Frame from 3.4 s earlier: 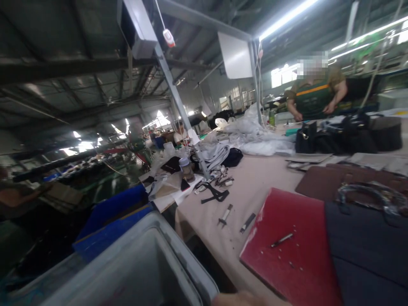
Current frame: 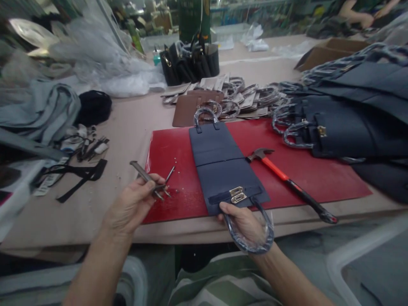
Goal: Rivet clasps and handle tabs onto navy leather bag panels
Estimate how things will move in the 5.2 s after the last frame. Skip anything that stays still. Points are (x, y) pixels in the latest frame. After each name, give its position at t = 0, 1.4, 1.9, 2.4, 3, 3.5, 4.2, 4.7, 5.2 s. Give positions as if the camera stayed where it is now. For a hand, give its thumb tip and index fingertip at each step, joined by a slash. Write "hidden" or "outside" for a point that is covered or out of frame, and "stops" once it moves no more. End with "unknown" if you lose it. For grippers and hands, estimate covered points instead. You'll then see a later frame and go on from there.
two-pronged steel punch: hidden (198, 187) (197, 190) (200, 193) (186, 194) (189, 194) (191, 186) (188, 188) (191, 183)
right hand: (221, 202)/(222, 209) (225, 192)/(221, 201) (228, 199)/(228, 194) unknown

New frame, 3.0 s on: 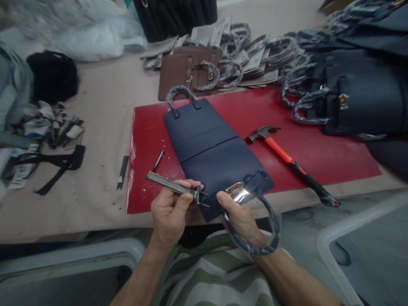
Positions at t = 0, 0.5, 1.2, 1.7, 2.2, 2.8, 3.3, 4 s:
navy leather bag panel with handles: (215, 153) (216, 155) (212, 155) (212, 155) (213, 149) (215, 144) stops
claw hammer with orange and black handle: (288, 161) (288, 161) (288, 161) (288, 161) (288, 161) (288, 161) (290, 160) (334, 152)
two-pronged steel punch: (175, 186) (180, 186) (182, 177) (177, 181) (180, 175) (199, 178) (203, 176) (207, 173)
left hand: (190, 191)/(189, 186) (192, 191)/(193, 185) (196, 183)/(197, 179) (193, 186)/(193, 181) (194, 183)/(195, 177) (204, 183)/(207, 179) (207, 184)/(210, 179) (209, 183)/(213, 179)
right hand: (219, 190)/(217, 183) (223, 194)/(218, 182) (213, 195)/(212, 187) (214, 206)/(213, 200) (211, 196)/(211, 192) (233, 207)/(229, 201) (296, 170)/(297, 161) (341, 182)/(324, 191)

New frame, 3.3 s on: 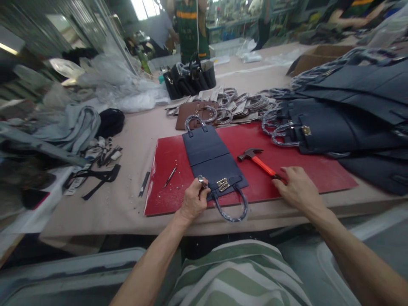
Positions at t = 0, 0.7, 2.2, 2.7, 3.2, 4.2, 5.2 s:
navy leather bag panel with handles: (212, 160) (212, 160) (212, 160) (212, 160) (212, 162) (212, 165) (205, 165)
claw hammer with orange and black handle: (273, 173) (272, 156) hidden hidden (277, 175) stops
two-pronged steel punch: (203, 183) (206, 181) hidden hidden (198, 182) (215, 168) (206, 171)
right hand: (275, 179)/(277, 173) (259, 164)/(262, 174) unknown

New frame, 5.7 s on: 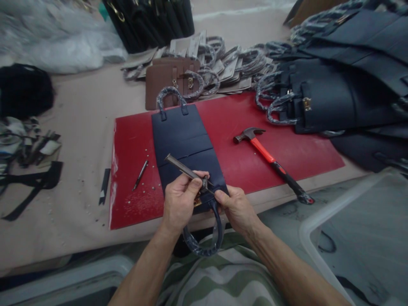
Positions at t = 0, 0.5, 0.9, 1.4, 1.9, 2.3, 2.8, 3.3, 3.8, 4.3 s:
claw hammer with orange and black handle: (271, 161) (271, 161) (271, 161) (271, 161) (271, 161) (272, 169) (304, 204) (305, 183) (273, 166) (273, 166)
two-pronged steel punch: (187, 171) (189, 170) (193, 172) (204, 175) (216, 182) (220, 180) (219, 185) (222, 181) (222, 182) (91, 168)
left hand: (201, 178)/(204, 174) (203, 174)/(205, 171) (207, 178)/(208, 173) (212, 181)/(215, 177) (217, 186)/(221, 183) (219, 186)/(223, 185) (219, 186)/(223, 185) (220, 186)/(223, 186) (221, 186)/(224, 185) (109, 172)/(111, 181)
right hand: (214, 192)/(213, 201) (219, 200)/(215, 202) (220, 200)/(217, 203) (219, 205)/(219, 203) (250, 198)/(244, 195) (267, 176)/(269, 175) (325, 215)/(339, 222) (301, 194)/(309, 204) (229, 191)/(225, 175) (222, 193)/(218, 178)

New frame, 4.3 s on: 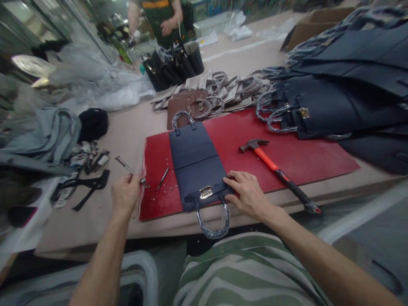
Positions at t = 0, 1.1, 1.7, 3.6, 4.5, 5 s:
two-pronged steel punch: (131, 171) (123, 193) stops
flat dark notched punch: (135, 188) (135, 188) (135, 188) (129, 180) (192, 190) (195, 191)
left hand: (141, 174)/(142, 182) (183, 205)/(193, 204) (180, 207)/(188, 197) (137, 185)/(132, 186) (197, 193)/(195, 187) (199, 193)/(200, 188)
right hand: (228, 194)/(223, 181) (227, 188)/(220, 194) (225, 191)/(217, 192) (217, 197)/(213, 177) stops

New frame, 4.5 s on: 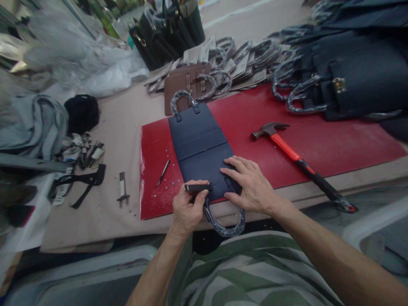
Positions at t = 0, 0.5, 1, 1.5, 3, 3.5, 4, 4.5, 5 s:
navy leather bag panel with handles: (203, 153) (203, 152) (204, 153) (170, 132) (170, 132) (170, 132) (203, 151) (205, 154) (201, 158)
flat dark notched punch: (198, 187) (202, 188) (205, 185) (207, 188) hidden hidden (191, 186) (189, 189) (179, 185)
left hand: (205, 191)/(201, 184) (206, 190)/(207, 185) (208, 188)/(209, 184) (209, 188)/(212, 184) unknown
right hand: (225, 194)/(221, 171) (226, 195)/(221, 171) (227, 193)/(223, 172) (281, 163)/(283, 152) unknown

